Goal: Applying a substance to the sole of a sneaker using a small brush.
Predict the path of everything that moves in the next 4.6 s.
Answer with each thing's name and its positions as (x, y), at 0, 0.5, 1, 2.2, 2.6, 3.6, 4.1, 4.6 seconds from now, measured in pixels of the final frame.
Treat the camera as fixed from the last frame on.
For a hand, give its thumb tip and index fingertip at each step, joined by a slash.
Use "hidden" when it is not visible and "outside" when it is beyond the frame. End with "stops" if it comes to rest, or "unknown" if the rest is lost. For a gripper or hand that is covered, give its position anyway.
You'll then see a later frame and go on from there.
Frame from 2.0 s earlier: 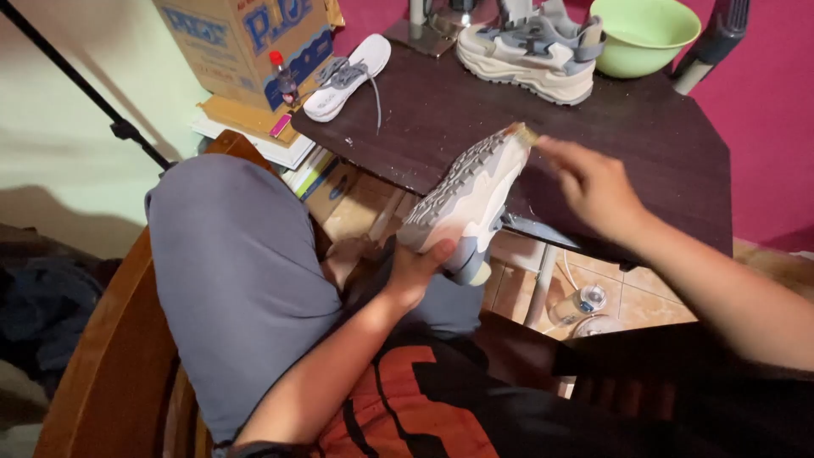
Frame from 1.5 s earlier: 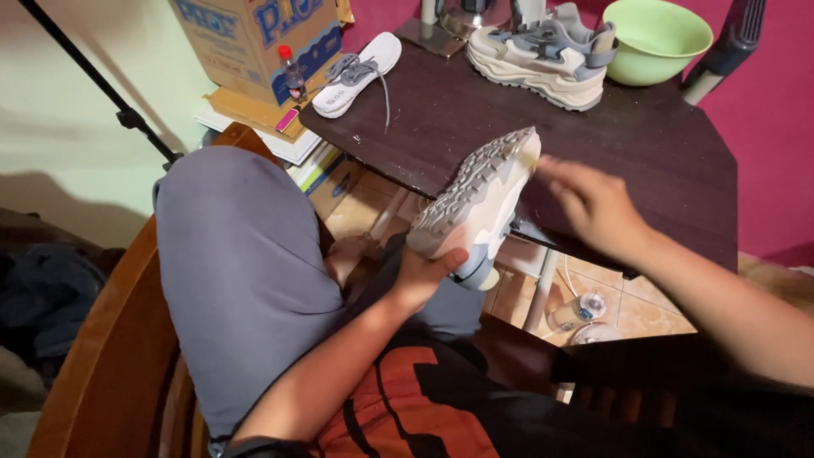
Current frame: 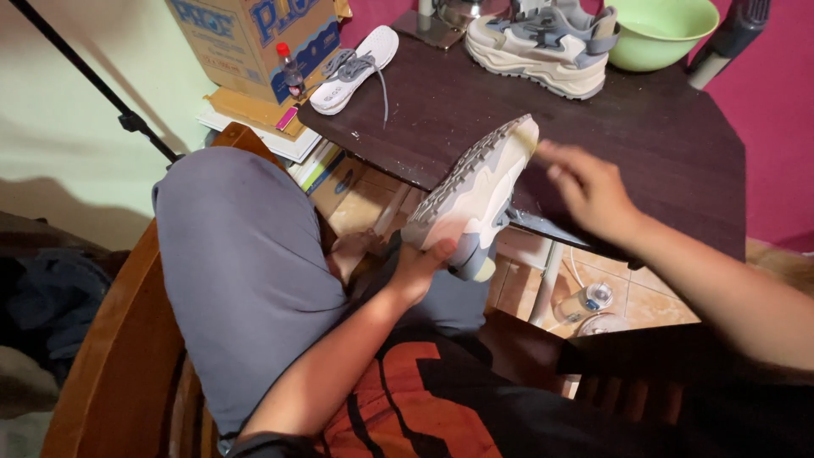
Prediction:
yellow toothbrush: (566, 165) (560, 163) (557, 184) (531, 219) (530, 231) (543, 216) (586, 163) (585, 144)
left hand: (460, 238)/(447, 224) (464, 238)/(450, 228) (468, 243)/(452, 221) (482, 244)/(461, 221) (475, 246)/(467, 221) (477, 241)/(455, 219) (473, 244)/(455, 228) (451, 246)/(443, 228)
right hand: (550, 167)/(537, 152) (544, 168)/(530, 151) (536, 190)/(520, 178) (529, 233)/(499, 220) (533, 240)/(502, 225) (534, 225)/(504, 214) (565, 172)/(547, 156) (572, 157)/(560, 138)

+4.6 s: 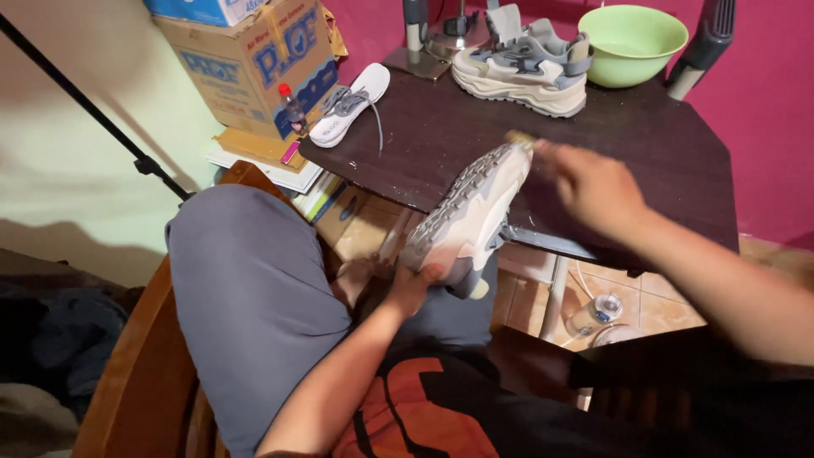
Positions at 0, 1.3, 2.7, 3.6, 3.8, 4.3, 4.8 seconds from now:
yellow toothbrush: (565, 160) (577, 160) (571, 167) (614, 146) (566, 167) (599, 155) (575, 162)
left hand: (449, 264)/(441, 247) (459, 280)/(449, 245) (459, 277)/(446, 241) (467, 272)/(439, 225) (463, 272)/(439, 226) (467, 273)/(439, 223) (457, 271)/(446, 237)
right hand: (555, 173)/(541, 157) (567, 167)/(551, 149) (570, 172)/(540, 159) (590, 158)/(573, 137) (543, 182)/(528, 176) (582, 153)/(570, 133) (558, 179)/(527, 173)

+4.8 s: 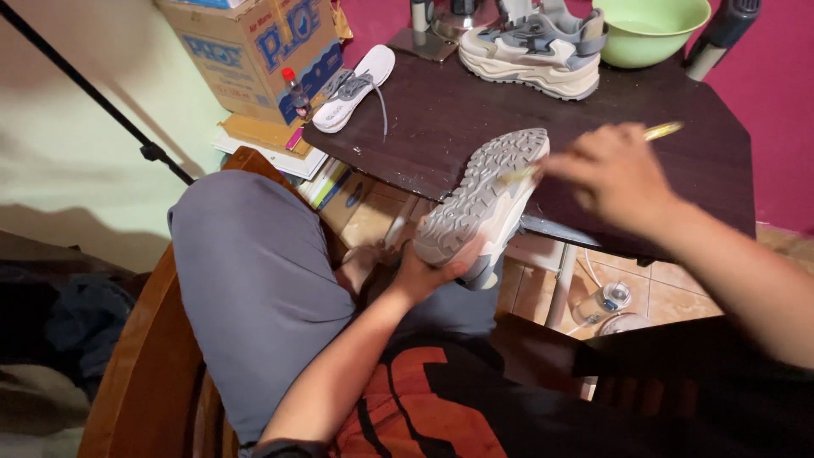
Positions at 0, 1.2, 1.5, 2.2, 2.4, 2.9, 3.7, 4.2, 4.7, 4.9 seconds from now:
yellow toothbrush: (590, 153) (571, 180) (539, 213) (575, 168) (537, 219) (578, 174) (580, 163) (600, 143) (606, 144) (625, 147)
left hand: (464, 265)/(453, 229) (489, 281)/(455, 223) (489, 275)/(455, 223) (490, 282)/(454, 220) (490, 283)/(455, 223) (481, 278)/(451, 225) (471, 272)/(449, 227) (469, 276)/(448, 224) (440, 267)/(427, 209) (417, 248)/(413, 204)
right hand: (571, 170)/(538, 164) (551, 204)/(538, 202) (512, 249)/(503, 244) (557, 183)/(547, 179) (518, 245)/(501, 246) (553, 195)/(534, 200) (560, 173)/(534, 175) (581, 150)/(563, 141) (583, 149)/(570, 141) (600, 146)/(588, 138)

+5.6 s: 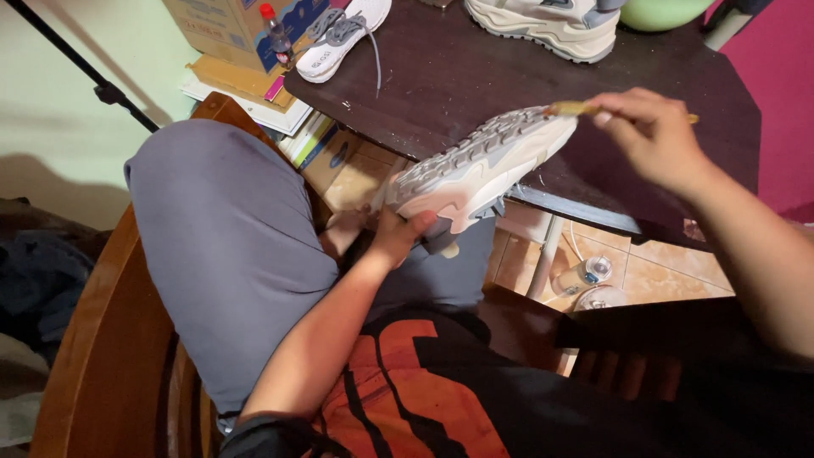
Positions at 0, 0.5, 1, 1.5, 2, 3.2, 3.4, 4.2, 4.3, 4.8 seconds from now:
white and grey sneaker: (480, 173) (480, 174) (488, 174) (493, 177) (492, 173) (493, 169) (491, 162) (484, 157) (485, 160) (490, 165)
yellow toothbrush: (621, 113) (598, 127) (604, 120) (605, 131) (602, 126) (540, 162) (607, 107) (526, 175) (546, 147) (551, 144)
left hand: (433, 215)/(412, 174) (443, 213)/(417, 172) (463, 222)/(429, 183) (476, 227)/(437, 185) (467, 218)/(435, 185) (469, 216)/(441, 186) (435, 193)/(433, 182) (446, 213)/(425, 200) (455, 225)/(431, 209) (465, 230)/(444, 205)
right hand: (600, 118)/(587, 105) (578, 139)/(557, 132) (581, 126)/(567, 114) (585, 137)/(556, 149) (580, 134)/(552, 131) (529, 179)/(503, 178) (617, 127)/(586, 92) (523, 187)/(509, 169) (557, 162)/(526, 140) (550, 157)/(535, 140)

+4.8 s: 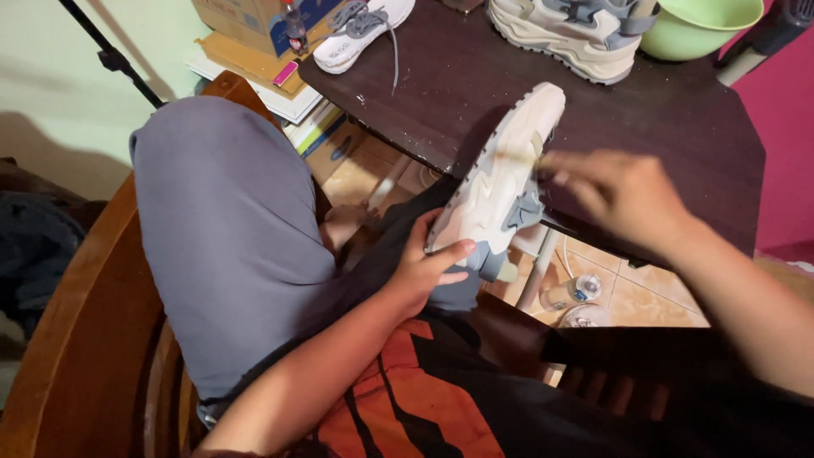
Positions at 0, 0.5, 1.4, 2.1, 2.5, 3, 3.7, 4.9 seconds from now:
white and grey sneaker: (500, 182) (497, 197) stops
yellow toothbrush: (563, 169) (581, 156) (601, 151) (581, 167) (566, 194) (539, 211) (582, 173) (565, 186)
left hand: (469, 245)/(449, 216) (467, 259)/(442, 224) stops
right hand: (561, 181)/(547, 163) (576, 169)/(564, 146) (602, 170)/(597, 152) (573, 181)/(557, 159) (557, 199)/(547, 199) (541, 224)/(518, 206) (569, 176)/(557, 157) (556, 195)/(541, 175)

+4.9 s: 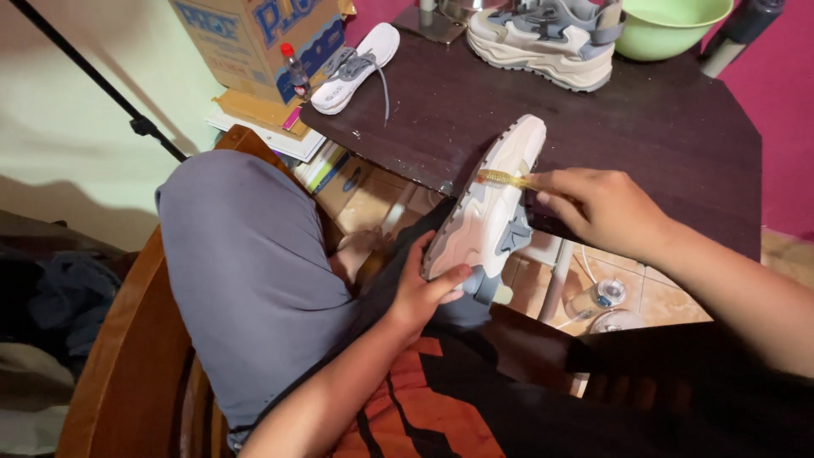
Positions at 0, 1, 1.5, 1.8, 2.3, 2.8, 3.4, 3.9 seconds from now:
yellow toothbrush: (549, 190) (549, 184) (576, 159) (574, 152) (559, 173) (559, 174) (559, 184) (541, 218)
left hand: (465, 269)/(436, 235) (464, 269)/(439, 234) (463, 269)/(439, 233) (464, 269)/(441, 232) (465, 266)/(438, 228) (475, 274)/(448, 222) stops
right hand: (542, 199)/(526, 182) (551, 200)/(527, 177) (587, 183)/(560, 141) (580, 178)/(562, 139) (560, 191)/(535, 154) (570, 193)/(533, 164) (579, 197)/(536, 176) (555, 236)/(513, 213)

